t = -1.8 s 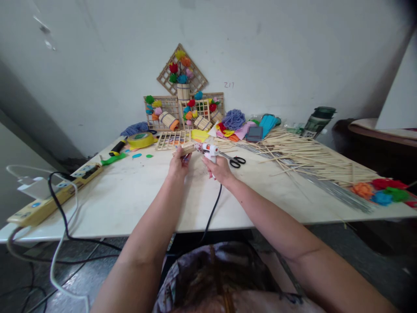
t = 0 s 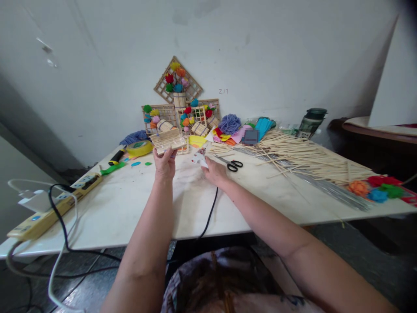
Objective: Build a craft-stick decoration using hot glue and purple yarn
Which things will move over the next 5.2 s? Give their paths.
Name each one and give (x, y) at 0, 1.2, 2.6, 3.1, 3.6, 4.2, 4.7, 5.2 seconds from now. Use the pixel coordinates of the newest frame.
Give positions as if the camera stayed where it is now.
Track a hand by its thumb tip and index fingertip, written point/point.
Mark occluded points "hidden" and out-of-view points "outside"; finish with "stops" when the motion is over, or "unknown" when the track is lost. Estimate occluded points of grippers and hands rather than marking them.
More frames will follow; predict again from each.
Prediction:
white hot glue gun: (201, 158) (179, 167) (148, 174) stops
curved craft-stick basket piece: (168, 141) (163, 131) (204, 136) (199, 125) (198, 137) (206, 146) stops
purple yarn strand: hidden hidden hidden hidden (195, 177) (205, 161) stops
left hand: (171, 146)/(160, 142) (154, 136)/(158, 133) (198, 139)/(200, 138) (189, 126)/(193, 125) (191, 140)/(192, 140) (201, 147)/(203, 148) stops
right hand: (203, 167)/(205, 157) (179, 173)/(181, 166) (193, 172)/(198, 171) unknown

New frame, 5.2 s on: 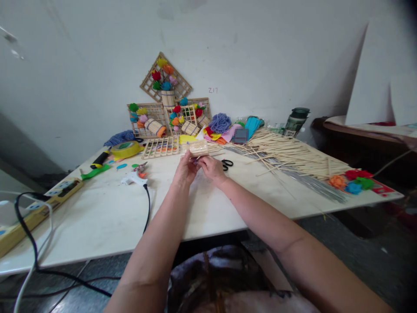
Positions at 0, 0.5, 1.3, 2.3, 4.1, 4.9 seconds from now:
purple yarn strand: (197, 160) (200, 161) (202, 162) (200, 161) (195, 166) (198, 170)
right hand: (200, 162)/(198, 163) (205, 160)/(204, 161) (206, 162)/(209, 166) (207, 159)/(209, 162) (210, 157)/(208, 160) (211, 156)/(209, 159)

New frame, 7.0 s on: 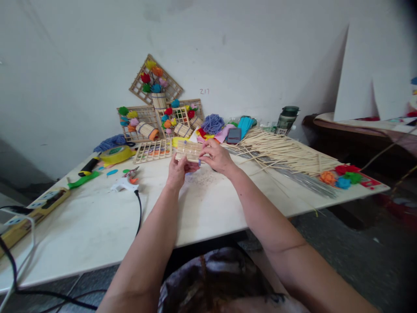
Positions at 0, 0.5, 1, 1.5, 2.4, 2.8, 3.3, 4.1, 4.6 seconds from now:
curved craft-stick basket piece: (190, 151) (190, 151) (191, 152) (192, 152) (189, 151) (185, 149) (181, 148) (185, 149) (186, 149)
left hand: (187, 154)/(188, 153) (186, 154)/(188, 153) (188, 155)/(189, 154) (188, 155)/(190, 154) (183, 152)/(188, 156) (177, 150)/(187, 156) (173, 150)/(183, 154) (179, 150)/(186, 155) (179, 150)/(187, 155)
right hand: (200, 157)/(199, 157) (201, 155)/(198, 155) (203, 161)/(199, 161) (202, 161)/(200, 162) (212, 146)/(210, 137) (239, 138)/(238, 135) (233, 134)/(233, 132) (194, 160)/(193, 153) (195, 159)/(192, 152)

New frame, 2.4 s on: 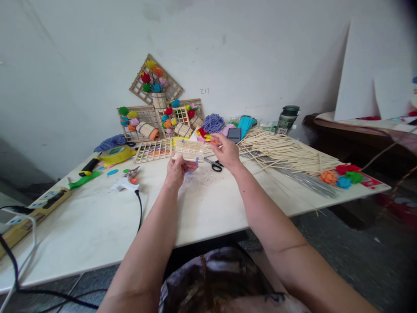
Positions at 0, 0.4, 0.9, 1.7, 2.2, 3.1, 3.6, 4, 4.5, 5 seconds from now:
curved craft-stick basket piece: (190, 151) (185, 149) (181, 147) (185, 149) (186, 149) (184, 149) (196, 163) (195, 160) (206, 149) (203, 149)
purple yarn strand: (191, 172) (190, 172) (189, 170) (191, 170) (191, 170) (191, 169) (191, 176) (188, 173) (194, 164) (180, 178)
left hand: (183, 152)/(188, 155) (177, 150)/(187, 156) (173, 150)/(184, 154) (179, 150)/(187, 154) (179, 150)/(187, 154) (176, 150)/(186, 155) (183, 156)/(190, 164) (180, 151)/(187, 155) (193, 153)/(187, 153) (204, 158)/(190, 153)
right hand: (212, 146)/(210, 137) (239, 138)/(238, 135) (234, 133)/(234, 132) (195, 159)/(193, 152) (195, 159)/(192, 152) (204, 149)/(207, 141) (200, 151)/(197, 153) (199, 153)/(198, 151) (211, 145)/(218, 139) (209, 148)/(216, 143)

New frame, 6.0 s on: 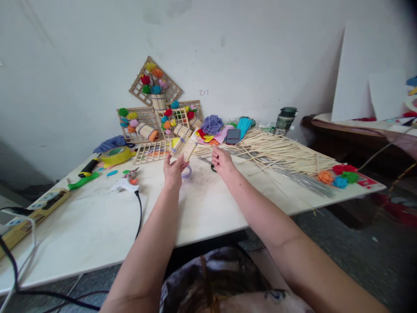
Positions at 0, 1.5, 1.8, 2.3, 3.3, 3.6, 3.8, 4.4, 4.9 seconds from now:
curved craft-stick basket piece: (185, 146) (199, 158) (199, 160) (200, 163) (187, 152) (197, 161) (198, 162) (199, 166) (199, 166)
purple yarn strand: (188, 171) (190, 174) (189, 175) (188, 173) (187, 170) (181, 180) (181, 181) (196, 159) (195, 158)
left hand: (184, 154)/(174, 153) (193, 162)/(186, 154) (195, 163)/(188, 155) (197, 166)/(191, 157) (182, 155)/(174, 150) (190, 162)/(186, 155) (193, 164)/(188, 156) (197, 165)/(192, 157) (198, 168)/(192, 156)

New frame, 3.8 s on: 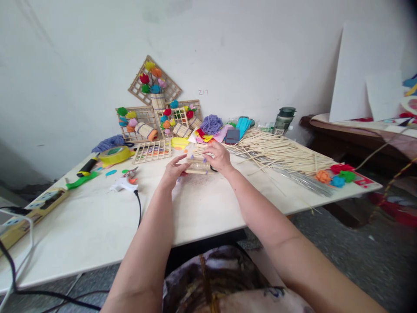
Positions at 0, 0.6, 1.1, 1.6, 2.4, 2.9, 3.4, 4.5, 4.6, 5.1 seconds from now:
purple yarn strand: (180, 181) (195, 158) (194, 157) (197, 158) (197, 158) (197, 157) (196, 155) stops
left hand: (192, 163)/(188, 155) (196, 165)/(191, 157) (198, 167)/(191, 156) (199, 169)/(193, 157) (202, 169)/(194, 156) (201, 168)/(194, 154) (199, 166)/(189, 153) (200, 167)/(190, 154) (200, 167)/(190, 154) (197, 165)/(189, 153)
right hand: (204, 154)/(202, 154) (198, 160)/(198, 162) (198, 160)/(199, 161) (198, 160)/(198, 161) (200, 159)/(200, 163) (200, 158)/(199, 161) (199, 156)/(201, 156) (199, 157)/(201, 146) (199, 157)/(201, 147) (207, 153)/(208, 145)

